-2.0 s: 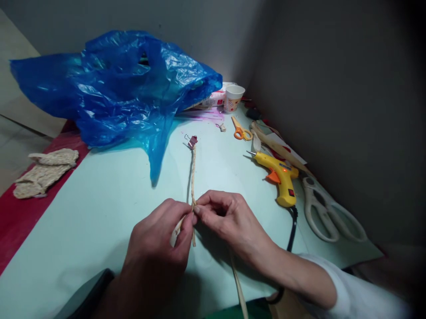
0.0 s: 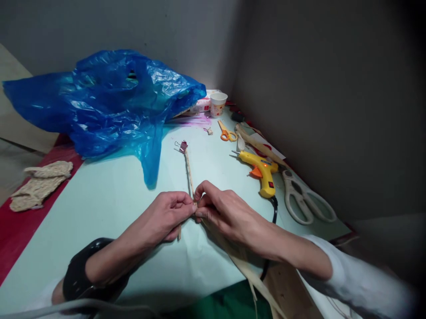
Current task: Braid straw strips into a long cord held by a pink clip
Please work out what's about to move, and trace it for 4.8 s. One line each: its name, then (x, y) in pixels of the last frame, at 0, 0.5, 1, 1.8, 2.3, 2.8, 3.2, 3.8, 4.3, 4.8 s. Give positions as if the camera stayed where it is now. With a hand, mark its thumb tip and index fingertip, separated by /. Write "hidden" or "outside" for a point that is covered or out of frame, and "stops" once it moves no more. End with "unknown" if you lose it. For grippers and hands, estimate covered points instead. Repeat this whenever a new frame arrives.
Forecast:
left hand: (200, 206)/(192, 216) (198, 208)/(193, 217) (199, 207)/(194, 218) (195, 206)/(191, 215) (190, 212)/(189, 218) (188, 223)/(187, 237) (193, 237)/(200, 230) (204, 207)/(197, 208) (198, 206)/(191, 217) (202, 208)/(193, 214)
right hand: (201, 210)/(197, 207) (204, 209)/(203, 217) (201, 217)/(203, 221) (204, 208)/(201, 199) (194, 208)/(190, 223) unknown

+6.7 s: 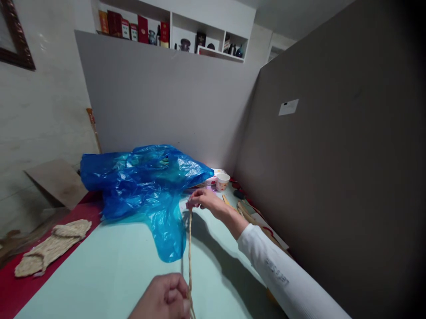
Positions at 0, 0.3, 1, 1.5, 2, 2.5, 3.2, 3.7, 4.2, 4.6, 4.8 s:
braided straw cord: (190, 266) (196, 229) (191, 218) (187, 217) (185, 211) (190, 209) (192, 212) (189, 213) stops
pink binder clip: (190, 203) (214, 185) (223, 186) (234, 182) (196, 206) (197, 208) (197, 209) (198, 211) (196, 211) stops
left hand: (194, 295)/(186, 295) (194, 253)/(191, 253) (185, 234)/(181, 238) (182, 228)/(179, 232) (187, 215)/(185, 217) (186, 220)/(187, 225) (187, 228)/(186, 233) (189, 226)/(184, 228) (187, 224)/(185, 228) (183, 233)/(182, 236) (182, 235)/(181, 238)
right hand: (188, 200)/(188, 201) (215, 185)/(214, 181) (226, 184)/(222, 185) (236, 179)/(236, 177) (197, 200)/(199, 198) (197, 202)/(199, 202) (197, 202)/(203, 201) (198, 204)/(207, 204) (197, 204)/(207, 205) (196, 204)/(207, 206) (194, 204)/(201, 203)

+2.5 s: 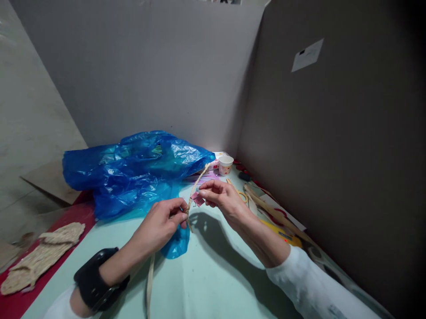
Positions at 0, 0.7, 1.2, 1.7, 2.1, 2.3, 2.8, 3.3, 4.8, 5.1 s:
braided straw cord: (190, 200) (193, 203) (189, 206) (191, 205) (191, 207) (189, 206) (190, 214) (191, 215) (193, 224) (191, 225)
pink binder clip: (198, 199) (199, 200) (199, 202) (198, 202) (197, 203) (195, 203) (194, 208) (194, 205) (192, 210) (192, 210)
wide straw husk: (270, 211) (270, 211) (270, 211) (270, 211) (270, 211) (270, 211) (270, 211) (270, 211) (260, 193) (241, 219)
left hand: (187, 214)/(189, 219) (190, 222)/(189, 228) (191, 221)/(186, 222) (189, 218)/(187, 222) (185, 228)/(184, 232) (185, 230)/(184, 234) (188, 234)/(187, 235) (191, 231)/(190, 232) (198, 234)/(191, 242) (195, 236)/(191, 236)
right hand: (197, 192)/(201, 191) (197, 192)/(205, 190) (199, 194)/(210, 193) (198, 195)/(210, 193) (197, 195)/(210, 195) (195, 195)/(203, 193) (196, 201)/(192, 207) (201, 198)/(196, 200) (266, 194)/(266, 198) (235, 201)/(234, 199)

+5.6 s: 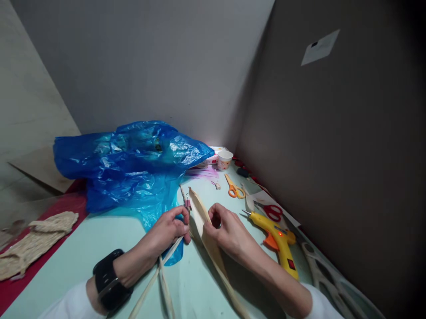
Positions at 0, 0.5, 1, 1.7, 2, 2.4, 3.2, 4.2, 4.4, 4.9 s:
braided straw cord: (186, 213) (188, 220) (186, 210) (185, 225) (190, 219) (191, 217) (191, 218) (188, 209) (189, 215) (190, 219)
wide straw husk: (212, 244) (215, 255) (212, 263) (206, 248) (217, 222) (204, 228) (220, 240) (214, 217) (214, 233) (217, 210)
left hand: (193, 227)/(189, 222) (195, 229)/(193, 230) (194, 222)/(190, 239) (197, 228)/(189, 239) (199, 227)/(191, 238) (198, 224)/(192, 238) (201, 230)/(193, 237) (194, 213)/(192, 234) (196, 220)/(192, 236) (197, 215)/(194, 235)
right hand: (209, 223)/(210, 221) (207, 228)/(208, 224) (204, 237)/(203, 230) (214, 231)/(198, 231) (216, 222)/(213, 215) (206, 233)/(204, 240) (223, 196)/(220, 203) (242, 205)/(242, 197) (241, 210)/(238, 202) (238, 208)/(237, 200)

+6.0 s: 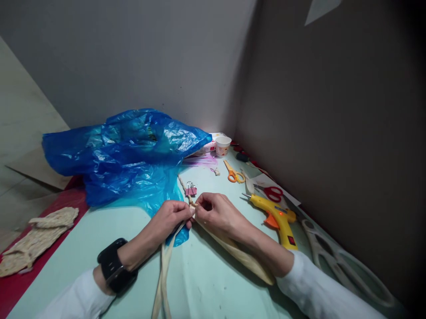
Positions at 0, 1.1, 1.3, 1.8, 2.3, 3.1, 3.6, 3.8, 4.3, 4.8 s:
wide straw husk: (233, 249) (213, 266) (221, 268) (217, 270) (210, 273) (210, 272) (210, 281) (218, 271) (262, 215) (301, 166)
thin straw strip: hidden hidden hidden hidden hidden hidden hidden hidden (238, 234) (232, 297)
left hand: (198, 210)/(191, 225) (198, 214)/(190, 225) (198, 213)/(192, 225) (194, 216)/(189, 224) (195, 216)/(189, 223) (197, 217)/(190, 225) (195, 219)/(194, 225) (196, 215)/(192, 225) (199, 214)/(192, 227) (200, 216)/(196, 226)

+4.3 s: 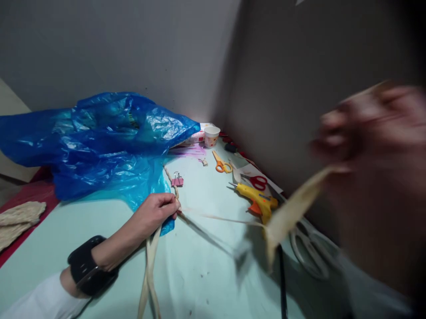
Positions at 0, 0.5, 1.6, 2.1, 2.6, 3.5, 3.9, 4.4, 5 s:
wide straw husk: (242, 207) (284, 154) (259, 182) stops
thin straw strip: (223, 219) (215, 277) (233, 254) (230, 258) (227, 252) (214, 246) (220, 253) (217, 258) hidden
left hand: (184, 202)/(177, 215) (186, 203)/(182, 214) (179, 203)/(178, 204) (181, 201)/(180, 205) (180, 200)/(179, 201) (182, 199)/(179, 203) (181, 200)/(179, 203) (184, 202)/(187, 201) (182, 203)/(185, 206)

